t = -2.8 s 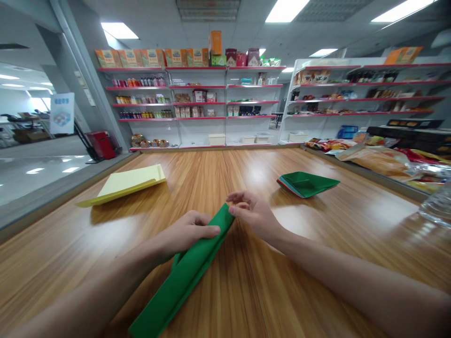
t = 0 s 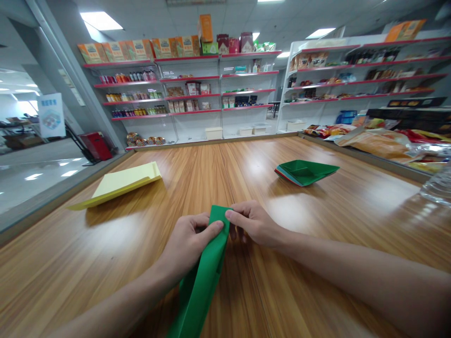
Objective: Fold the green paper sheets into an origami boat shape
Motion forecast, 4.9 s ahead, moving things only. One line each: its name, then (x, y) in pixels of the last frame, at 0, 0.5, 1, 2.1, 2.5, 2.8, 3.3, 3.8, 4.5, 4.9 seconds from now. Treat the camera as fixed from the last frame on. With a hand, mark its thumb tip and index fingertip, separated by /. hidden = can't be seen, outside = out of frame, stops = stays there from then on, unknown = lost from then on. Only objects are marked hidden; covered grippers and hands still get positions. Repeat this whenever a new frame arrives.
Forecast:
green paper sheet folded into a hat shape: (206, 270) (207, 269) (211, 270) (211, 266) (209, 275) (215, 271) (212, 267) (213, 268) (214, 265) (218, 262)
left hand: (225, 222)/(229, 235) (226, 221)/(231, 231) (227, 226)/(231, 238) (223, 222)/(227, 238) (223, 225)/(219, 247) (223, 225)/(225, 245) (218, 222)/(227, 241) (222, 225)/(222, 245) (220, 222)/(218, 246) (223, 225)/(223, 243)
right hand: (226, 214)/(231, 232) (223, 215)/(235, 235) (226, 205)/(235, 230) (228, 214)/(234, 240) (219, 213)/(240, 235) (221, 208)/(239, 232) (217, 221)/(233, 245) (225, 202)/(236, 235) (217, 224)/(237, 250) (220, 221)/(244, 238)

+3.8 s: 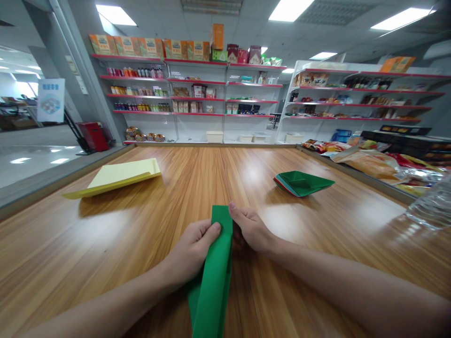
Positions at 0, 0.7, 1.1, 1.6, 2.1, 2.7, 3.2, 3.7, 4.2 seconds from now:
green paper sheet folded into a hat shape: (215, 267) (216, 264) (220, 262) (215, 266) (217, 261) (217, 258) (216, 256) (221, 247) (217, 246)
left hand: (227, 225)/(224, 245) (225, 223)/(220, 246) (227, 226)/(224, 243) (229, 231)/(231, 245) (228, 230)/(233, 245) (228, 228)/(231, 246) (229, 227)/(231, 245) (230, 225)/(226, 244) (227, 225)/(234, 240)
right hand: (230, 204)/(238, 237) (222, 224)/(237, 252) (224, 222)/(246, 241) (229, 206)/(241, 236) (225, 218)/(236, 248) (221, 223)/(237, 252) (219, 226)/(235, 253) (223, 216)/(242, 243) (228, 215)/(237, 248)

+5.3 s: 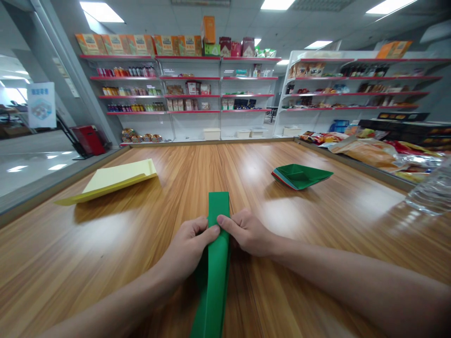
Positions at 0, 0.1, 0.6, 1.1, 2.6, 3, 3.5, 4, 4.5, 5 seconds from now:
green paper sheet folded into a hat shape: (218, 244) (218, 246) (220, 251) (218, 251) (217, 241) (215, 236) (216, 238) (222, 236) (219, 241) (220, 245)
left hand: (224, 226)/(221, 242) (225, 228)/(223, 244) (230, 235)/(227, 252) (227, 233)/(228, 249) (222, 227)/(218, 247) (220, 223)/(216, 246) (222, 227)/(218, 247) (226, 233)/(210, 255) (224, 237)/(213, 257) (227, 241)/(213, 260)
right hand: (218, 217)/(241, 239) (220, 215)/(241, 236) (228, 198)/(240, 228) (224, 205)/(238, 235) (214, 218)/(234, 245) (212, 221)/(233, 250) (223, 209)/(231, 232) (224, 207)/(242, 227) (221, 217)/(241, 237) (229, 196)/(239, 223)

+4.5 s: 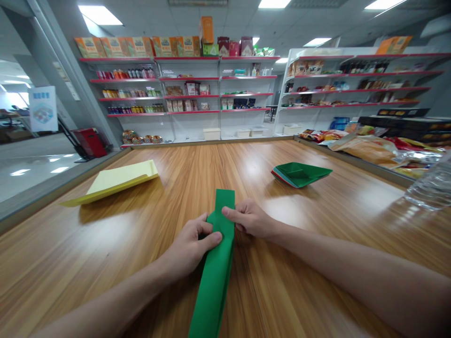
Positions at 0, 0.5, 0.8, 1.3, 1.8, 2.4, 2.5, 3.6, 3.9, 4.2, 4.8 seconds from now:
green paper sheet folded into a hat shape: (221, 237) (222, 240) (218, 227) (214, 223) (215, 219) (217, 219) (214, 216) (212, 214) (216, 210) (214, 209) (217, 213)
left hand: (226, 232)/(216, 251) (228, 236)/(215, 254) (222, 224)/(218, 244) (218, 219)/(214, 242) (220, 219)/(217, 241) (221, 220)/(216, 240) (218, 218)/(215, 238) (216, 217)/(214, 236) (218, 214)/(216, 220) (219, 214)/(220, 218) (220, 215)/(215, 230)
right hand: (222, 214)/(242, 233) (230, 194)/(240, 219) (217, 216)/(235, 241) (215, 218)/(233, 242) (221, 214)/(238, 236) (220, 213)/(241, 230) (224, 206)/(238, 230) (222, 211)/(233, 241) (224, 209)/(238, 229) (229, 199)/(236, 229) (223, 207)/(233, 232)

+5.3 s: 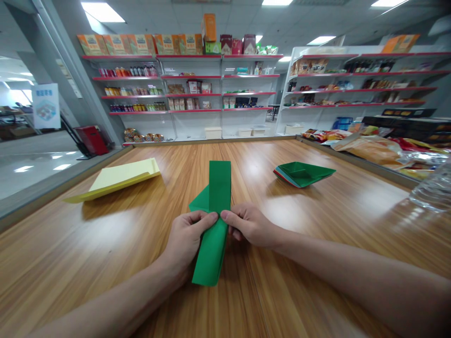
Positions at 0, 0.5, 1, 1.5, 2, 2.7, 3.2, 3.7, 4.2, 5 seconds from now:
green paper sheet folded into a hat shape: (216, 210) (214, 208) (215, 208) (217, 208) (213, 205) (213, 203) (214, 202) (215, 200) stops

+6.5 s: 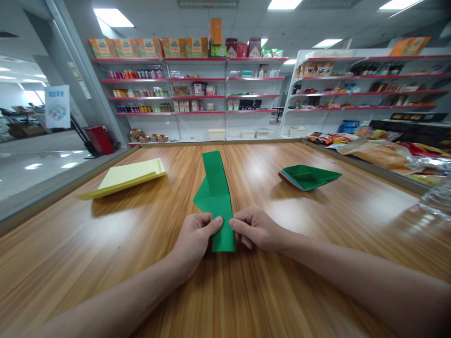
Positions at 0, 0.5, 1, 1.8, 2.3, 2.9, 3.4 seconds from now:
green paper sheet folded into a hat shape: (216, 197) (214, 195) (211, 193) (208, 191) (209, 192) (221, 194) (229, 202)
left hand: (228, 218)/(223, 233) (226, 217)/(220, 233) (223, 214)/(216, 230) (220, 211)/(216, 225) (221, 213)/(216, 227) (231, 219)/(225, 235) (237, 226)/(227, 242)
right hand: (229, 223)/(241, 243) (228, 225)/(240, 244) (226, 230)/(239, 251) (226, 237)/(241, 254) (228, 246)/(239, 257) (232, 249)/(241, 265) (236, 234)/(246, 246)

